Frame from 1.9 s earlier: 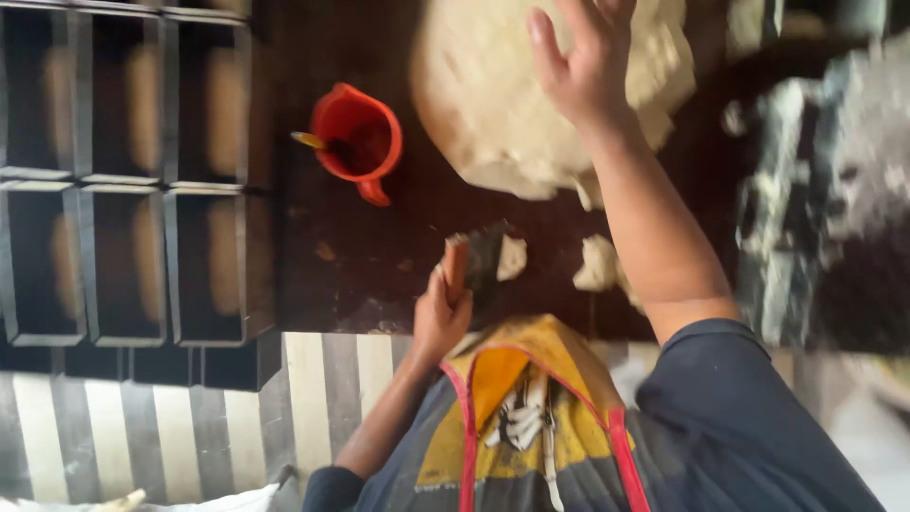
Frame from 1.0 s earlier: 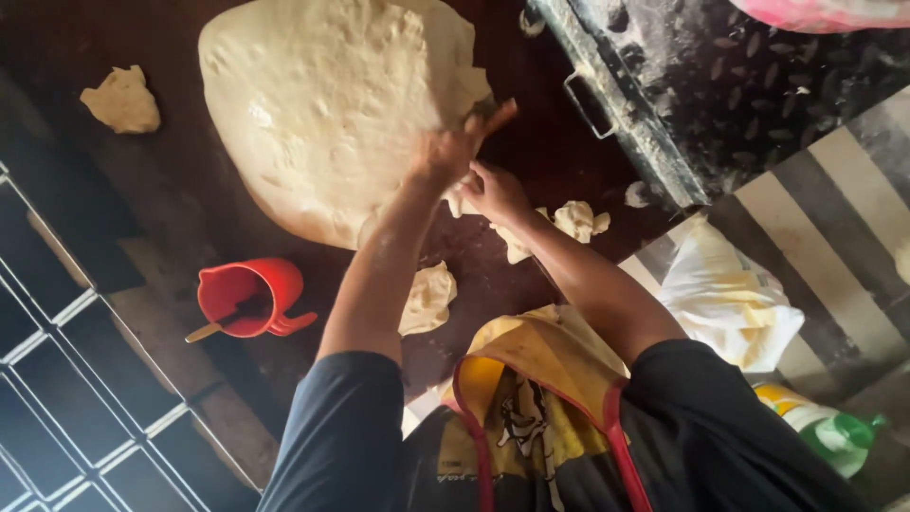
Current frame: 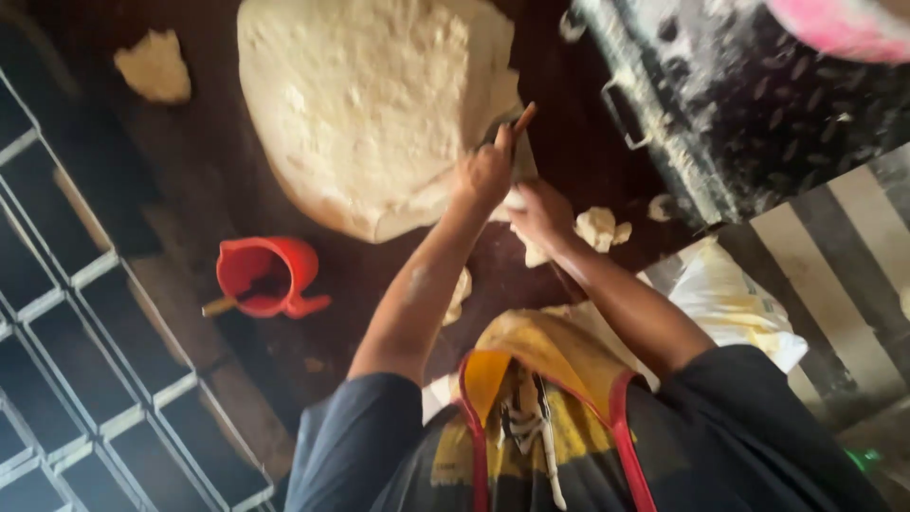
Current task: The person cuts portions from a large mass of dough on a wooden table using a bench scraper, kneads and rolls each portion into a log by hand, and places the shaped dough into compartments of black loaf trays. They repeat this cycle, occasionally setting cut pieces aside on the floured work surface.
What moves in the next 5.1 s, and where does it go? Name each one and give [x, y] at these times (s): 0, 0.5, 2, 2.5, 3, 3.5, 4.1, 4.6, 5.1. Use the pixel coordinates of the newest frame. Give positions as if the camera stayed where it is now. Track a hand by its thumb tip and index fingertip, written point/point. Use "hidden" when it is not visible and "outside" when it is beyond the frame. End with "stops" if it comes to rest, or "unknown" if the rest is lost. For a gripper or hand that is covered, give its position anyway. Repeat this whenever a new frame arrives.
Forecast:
bench scraper with wooden handle: [508, 128] [508, 145] [440, 247] [430, 231] [389, 245] [420, 282] [423, 307] [335, 356] [308, 385]
rounded dough portion: [505, 203] [503, 178] [610, 137] [610, 137] [610, 137] [610, 137] [708, 107] [587, 177] [277, 281]
left hand: [496, 164]/[497, 128] [484, 172]/[490, 145] [445, 267]/[421, 247] [438, 249]/[413, 234] [399, 262]/[374, 252] [430, 296]/[410, 287] [427, 334]/[411, 325] [350, 376]/[336, 378] [323, 397]/[311, 401]
right hand: [509, 207]/[514, 190] [504, 191]/[520, 160] [559, 243]/[553, 230] [475, 234]/[465, 193] [487, 243]/[463, 223] [482, 251]/[476, 248] [674, 136]/[711, 83] [622, 176]/[607, 157] [366, 284]/[353, 270]

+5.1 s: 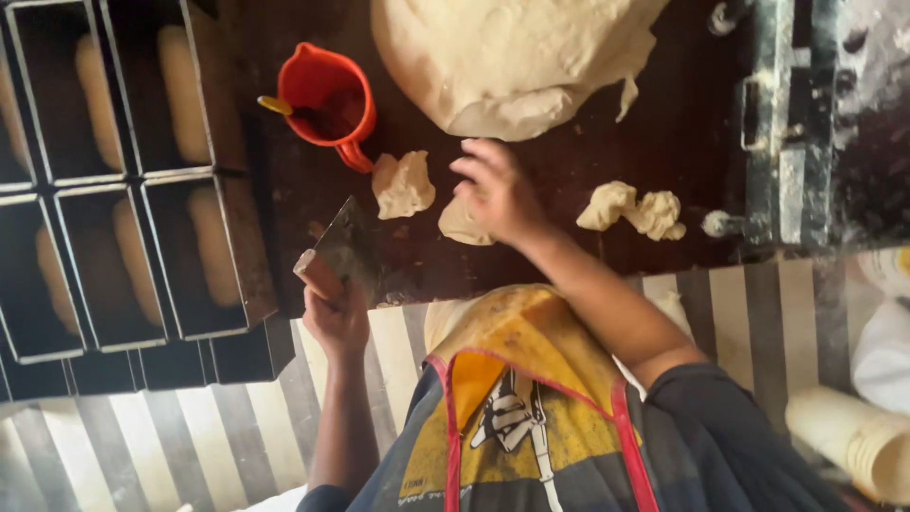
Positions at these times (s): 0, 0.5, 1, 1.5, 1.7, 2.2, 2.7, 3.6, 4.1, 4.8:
bench scraper with wooden handle: [338, 256] [529, 117] [534, 113] [519, 77] [533, 75] [527, 55] [463, 87] [799, 211] [439, 200] [523, 171]
elongated dough portion: hidden [497, 151] [513, 154] [502, 129] [541, 152] [907, 154] [757, 103] stops
small dough scrap: hidden hidden hidden hidden hidden hidden hidden [665, 280] [583, 171] hidden
left hand: [351, 277]/[335, 275] [495, 125]/[509, 114] [498, 128]/[508, 107] [491, 101]/[505, 77] [503, 93]/[523, 70] [501, 86]/[511, 66] [459, 124]/[443, 95] [746, 194]/[784, 177] [437, 210]/[415, 187] [515, 205]/[501, 174]
right hand: [464, 185]/[462, 162] [498, 156]/[508, 129] [512, 178]/[534, 153] [506, 143]/[508, 109] [560, 161]/[568, 138] [794, 186]/[836, 182] [701, 226]/[712, 222] [695, 287]/[697, 271] [565, 197]/[569, 175] [736, 126]/[735, 111]

